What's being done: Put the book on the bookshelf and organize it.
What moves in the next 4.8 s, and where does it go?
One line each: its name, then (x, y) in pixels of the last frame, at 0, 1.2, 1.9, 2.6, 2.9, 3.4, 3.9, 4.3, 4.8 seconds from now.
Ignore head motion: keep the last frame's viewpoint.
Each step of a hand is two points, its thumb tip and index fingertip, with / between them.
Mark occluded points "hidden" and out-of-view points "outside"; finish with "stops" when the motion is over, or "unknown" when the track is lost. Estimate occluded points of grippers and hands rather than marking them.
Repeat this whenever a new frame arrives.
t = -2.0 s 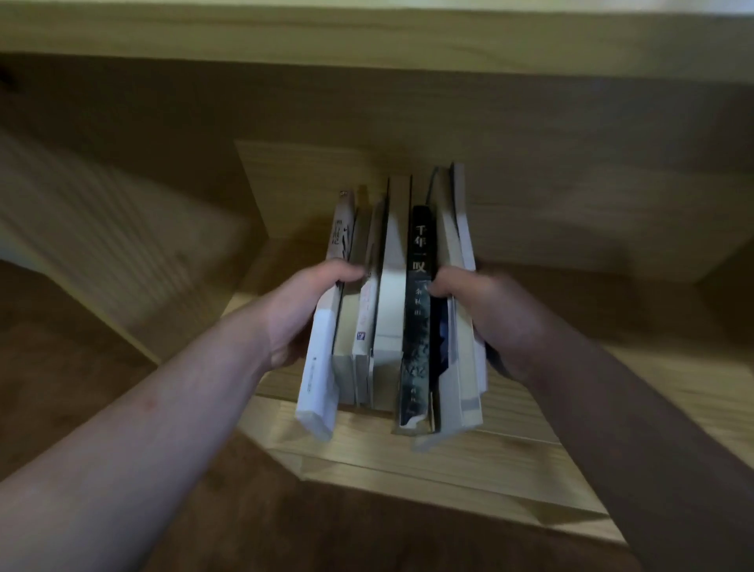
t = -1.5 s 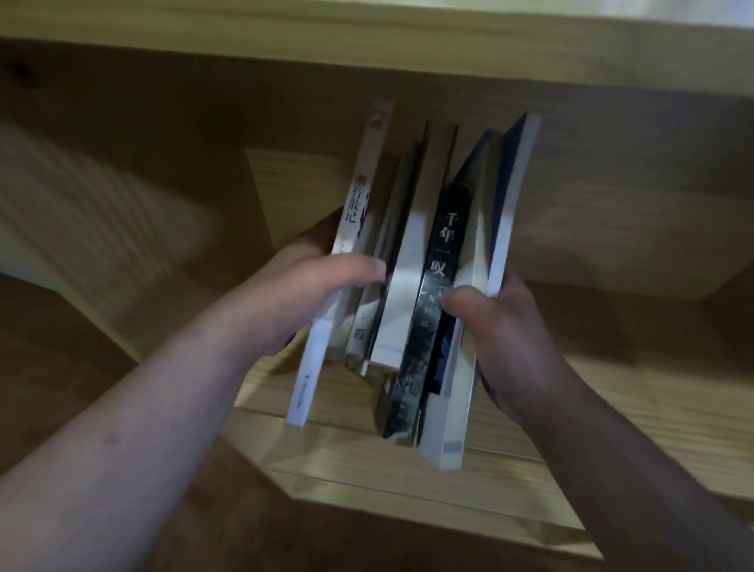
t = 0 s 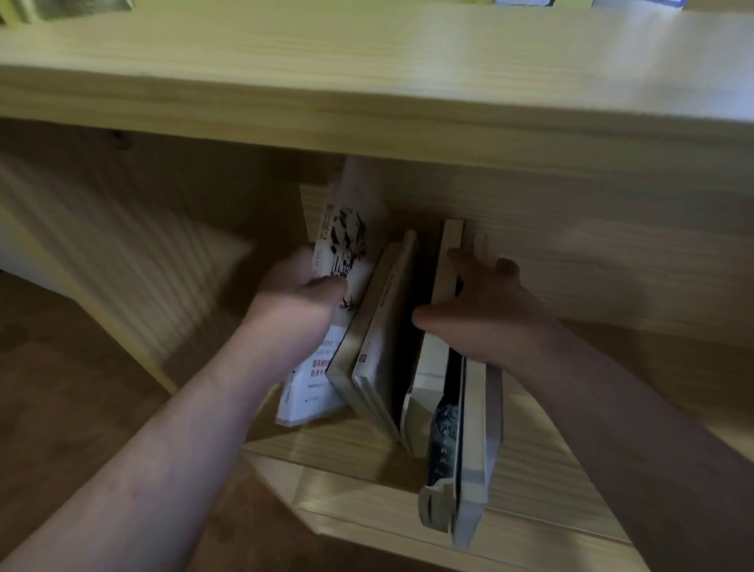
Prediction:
white book with ink drawing: (333, 289) (328, 235) (282, 253) stops
bunch of black, white and brown books: (401, 336) (458, 347) (443, 349) (453, 355) (455, 355) (448, 345) (443, 318) (372, 277) (331, 280)
bunch of blue books and map-cover book: (465, 407) (567, 470) stops
left hand: (335, 278)/(338, 276) (326, 290)/(308, 268) (312, 320)/(278, 339) (437, 348)/(411, 322) (437, 351)/(409, 322) (455, 335)/(403, 319) (434, 341)/(424, 319) (400, 385)/(372, 324) (341, 352)/(288, 321)
right hand: (417, 310)/(443, 252) (470, 334)/(432, 320) (477, 329)/(433, 319) (529, 336)/(536, 296) (523, 333)/(544, 354) (492, 300)/(497, 326) (453, 325)/(452, 304) (370, 362)/(381, 298) (319, 367)/(349, 282)

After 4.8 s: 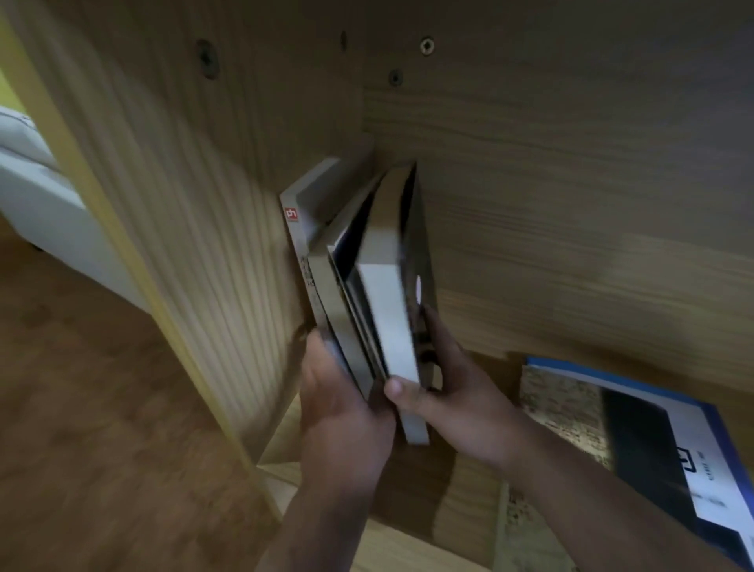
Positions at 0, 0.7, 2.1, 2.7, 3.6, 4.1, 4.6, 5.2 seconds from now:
bunch of black, white and brown books: (377, 289) (377, 269) (368, 284) stops
bunch of blue books and map-cover book: (624, 460) (624, 460) (696, 532) (652, 380) (463, 309) (429, 283) (428, 285) (428, 308)
left hand: (395, 371)/(335, 327) (376, 388)/(328, 350) (608, 464)/(555, 424) (586, 397)/(562, 349) (491, 383)/(427, 327) (410, 346)/(327, 309) (372, 362)/(314, 316) outside
right hand: (377, 386)/(411, 290) (390, 346)/(413, 291) (710, 475)/(701, 473) (680, 357)/(699, 306) (480, 415)/(473, 346) (396, 399)/(451, 294) (402, 397)/(440, 308) outside

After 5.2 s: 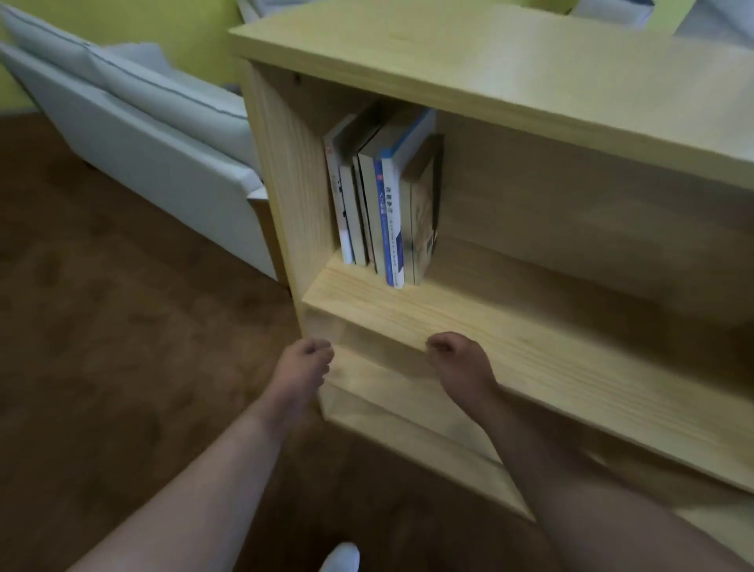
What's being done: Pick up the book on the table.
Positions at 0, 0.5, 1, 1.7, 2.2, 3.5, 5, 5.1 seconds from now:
left hand: (337, 358)/(335, 357) outside outside outside (84, 272)/(92, 277) (294, 147)/(297, 154) (402, 86)/(402, 89) (410, 86)/(411, 85)
right hand: (430, 355)/(426, 356) outside (254, 520)/(257, 514) (200, 379)/(201, 378) (229, 277)/(231, 279) (351, 180)/(352, 183) (469, 110)/(467, 112) (475, 110)/(474, 114)

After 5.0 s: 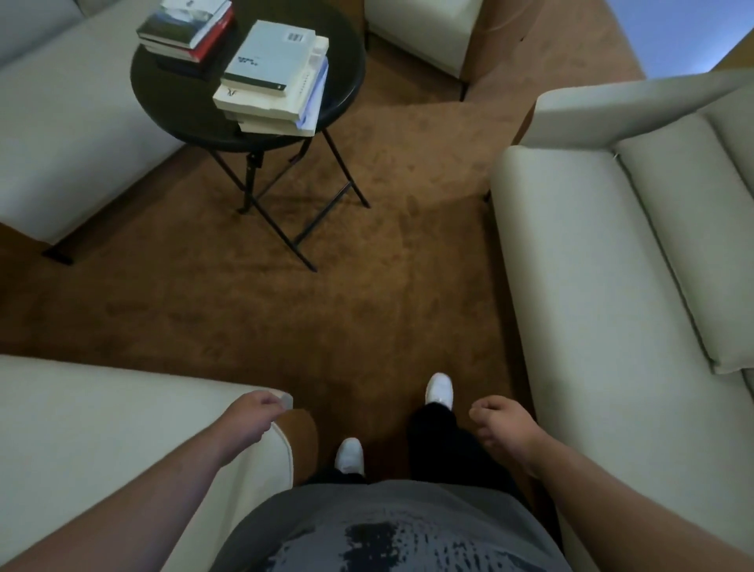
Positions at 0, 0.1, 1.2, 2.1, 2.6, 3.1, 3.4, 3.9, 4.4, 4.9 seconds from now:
book stack with pale blue cover on top: (273, 77) (273, 77) (273, 77) (273, 77) (276, 80) (292, 94) (292, 96) (293, 102) (296, 113) (313, 228)
left hand: (283, 404)/(286, 406) (299, 383)/(303, 384) (317, 191)/(319, 197) (313, 57)/(325, 99) (280, 78)/(293, 105) (261, 96)/(269, 118) (286, 97)/(288, 114) (291, 118)/(291, 128) (291, 126)/(291, 139) (319, 247)/(314, 255)
right hand: (474, 417)/(469, 417) (479, 392)/(477, 391) (446, 145)/(447, 150) (244, 35)/(234, 37) (252, 59)/(263, 71) (282, 66)/(303, 90) (283, 69)/(292, 88) (284, 64)/(291, 90) (285, 87)/(290, 105) (299, 212)/(295, 223)

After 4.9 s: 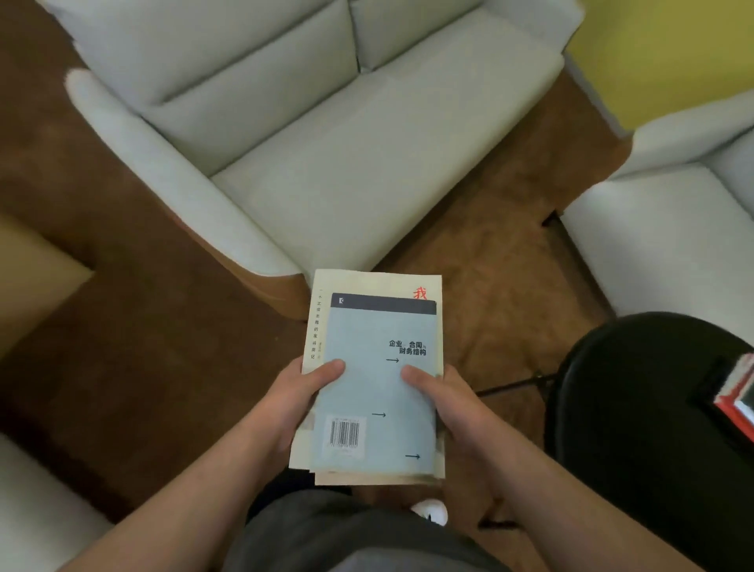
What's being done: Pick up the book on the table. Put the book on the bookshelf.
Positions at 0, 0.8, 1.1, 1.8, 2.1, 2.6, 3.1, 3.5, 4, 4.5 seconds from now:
book stack with pale blue cover on top: (375, 377) (72, 293) (24, 225) outside outside outside outside outside outside outside
left hand: (342, 366)/(347, 360) (6, 301)/(23, 304) outside outside outside outside outside outside outside outside
right hand: (400, 372)/(397, 365) (44, 256)/(85, 266) (3, 184)/(38, 202) outside outside outside outside outside outside outside

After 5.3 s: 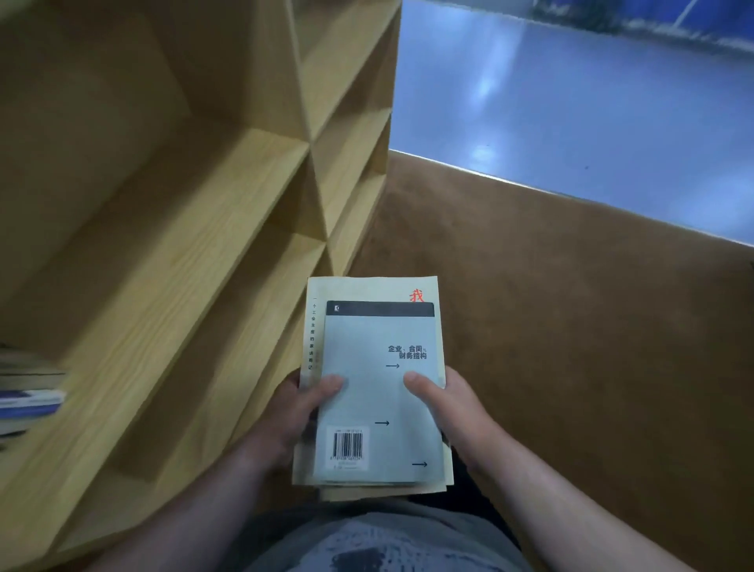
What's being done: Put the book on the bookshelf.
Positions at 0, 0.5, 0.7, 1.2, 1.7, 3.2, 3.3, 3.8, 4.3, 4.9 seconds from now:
book stack with pale blue cover on top: (375, 384) (377, 313) (354, 315) (200, 298) (87, 259) outside outside outside outside outside
left hand: (347, 380)/(343, 375) (352, 319)/(352, 329) (331, 328)/(329, 337) (201, 317)/(181, 334) (121, 292)/(38, 318) (48, 328)/(3, 344) (45, 345)/outside (23, 339)/outside (28, 384)/outside (28, 360)/outside
right hand: (405, 375)/(396, 368) (398, 290)/(387, 297) (368, 289)/(360, 298) (230, 272)/(213, 265) (149, 229)/(101, 230) (125, 320)/(57, 283) (145, 331)/(60, 279) (103, 336)/(19, 279) (55, 362)/(20, 293) (55, 359)/(21, 295)

